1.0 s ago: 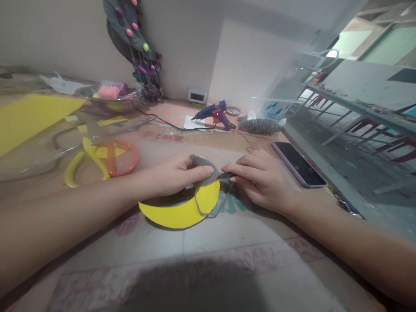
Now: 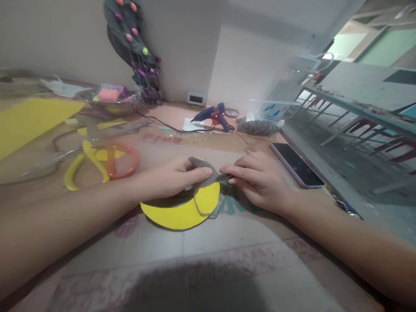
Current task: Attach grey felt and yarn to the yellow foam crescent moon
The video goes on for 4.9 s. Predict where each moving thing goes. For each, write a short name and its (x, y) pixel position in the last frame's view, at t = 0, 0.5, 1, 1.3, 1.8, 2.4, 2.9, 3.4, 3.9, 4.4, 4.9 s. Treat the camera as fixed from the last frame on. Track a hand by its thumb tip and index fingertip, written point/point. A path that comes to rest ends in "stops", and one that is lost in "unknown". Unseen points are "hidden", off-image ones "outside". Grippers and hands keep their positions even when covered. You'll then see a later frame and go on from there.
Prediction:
small dark metal snips: (224, 177) (224, 177) (226, 177) (225, 177) (224, 178) (226, 176) (227, 177) (235, 178) stops
left hand: (214, 172)/(201, 184) (213, 172)/(204, 185) (214, 171)/(200, 184) (213, 172)/(199, 184) (214, 173)/(203, 186) (214, 174)/(204, 187) (216, 174)/(200, 185) (218, 182)/(212, 186) stops
right hand: (231, 179)/(220, 172) (230, 178)/(221, 173) (232, 178)/(222, 172) (232, 179)/(223, 173) (231, 179)/(222, 173) (232, 179)/(222, 172) (233, 178)/(223, 172) (217, 181)/(221, 188) (218, 182)/(225, 189) (219, 190)/(222, 190) (220, 186)/(222, 187)

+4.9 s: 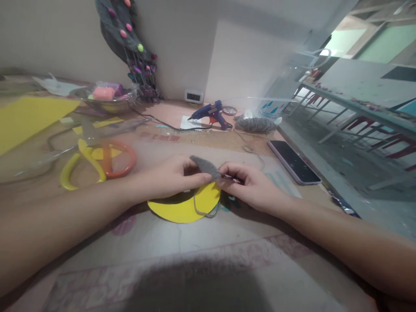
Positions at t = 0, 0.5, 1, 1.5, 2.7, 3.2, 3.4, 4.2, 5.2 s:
small dark metal snips: (229, 178) (228, 172) (223, 173) (222, 174) (219, 175) (219, 175) (219, 175) (219, 174) (228, 170)
right hand: (216, 184)/(219, 185) (219, 178)/(219, 178) (227, 176)/(224, 168) (227, 177)/(223, 170) (224, 178)/(222, 171) (224, 177)/(222, 172) (224, 177)/(222, 172) (224, 178)/(222, 171) (232, 174)/(226, 169)

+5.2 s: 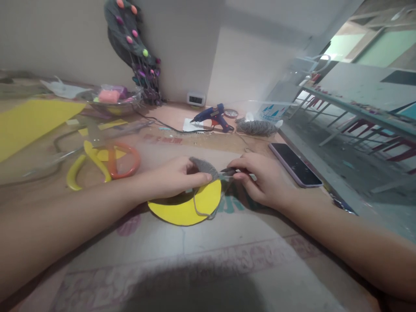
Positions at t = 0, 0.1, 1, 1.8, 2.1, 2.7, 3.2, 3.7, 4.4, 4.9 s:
small dark metal snips: (231, 172) (229, 173) (224, 177) (236, 171) (234, 179) (233, 176) (235, 175) (234, 178) (236, 167) (225, 176)
left hand: (214, 178)/(212, 185) (214, 178)/(213, 185) (216, 176)/(201, 190) (213, 179)/(216, 184) (217, 184)/(216, 187) (216, 182)/(218, 186) (214, 181)/(213, 187) (215, 181)/(215, 186) (212, 178)/(211, 185) (212, 178)/(210, 184)
right hand: (235, 176)/(229, 171) (233, 177)/(228, 172) (229, 180)/(226, 174) (222, 180)/(224, 174) (220, 183)/(223, 190) (218, 181)/(223, 190) (221, 182)/(222, 189) (219, 184)/(222, 188) (233, 175)/(223, 163) (228, 179)/(220, 170)

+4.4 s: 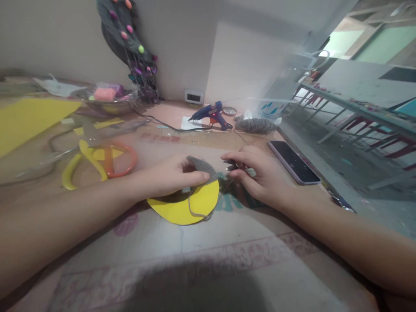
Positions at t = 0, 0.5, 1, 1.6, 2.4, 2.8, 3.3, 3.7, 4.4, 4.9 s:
small dark metal snips: (234, 166) (223, 175) (223, 174) (223, 174) (231, 175) (235, 163) (226, 173) (223, 175) stops
right hand: (231, 173)/(221, 161) (226, 178)/(218, 169) (226, 177)/(218, 169) (226, 175)/(219, 168) (218, 177)/(219, 184) (230, 165)/(228, 167) (229, 177)/(223, 171) (228, 177)/(222, 172) stops

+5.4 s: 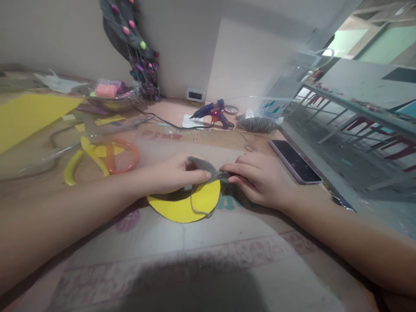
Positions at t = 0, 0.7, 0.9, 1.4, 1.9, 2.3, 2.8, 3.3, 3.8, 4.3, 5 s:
small dark metal snips: (224, 175) (222, 178) (222, 179) (224, 178) (222, 178) (222, 180) (223, 180) (220, 179) (223, 177) (222, 178) (232, 171)
left hand: (213, 176)/(211, 182) (212, 180)/(209, 187) (212, 181)/(212, 187) (211, 179)/(212, 184) (210, 180)/(208, 186) (210, 181)/(206, 187) (209, 181)/(206, 187) (210, 180)/(205, 188) (211, 180)/(207, 186) (209, 180)/(204, 187) (214, 181)/(210, 186)

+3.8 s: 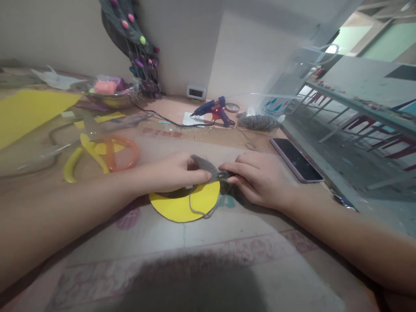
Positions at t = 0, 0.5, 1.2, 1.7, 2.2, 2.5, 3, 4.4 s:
small dark metal snips: (224, 175) (222, 176) (234, 169) (236, 176) (236, 175) (235, 177) (236, 170) (224, 175)
left hand: (211, 178)/(207, 184) (210, 178)/(205, 185) (215, 179)/(211, 184) (218, 177)/(204, 185) (216, 173)/(200, 185) (213, 173)/(195, 185) (215, 176)/(212, 184) (215, 175)/(213, 180)
right hand: (229, 179)/(221, 170) (226, 181)/(221, 173) (223, 175)/(225, 170) (221, 181)/(223, 185) (220, 184)/(223, 185) (221, 185)/(222, 184) (229, 178)/(224, 169) (229, 178)/(223, 171)

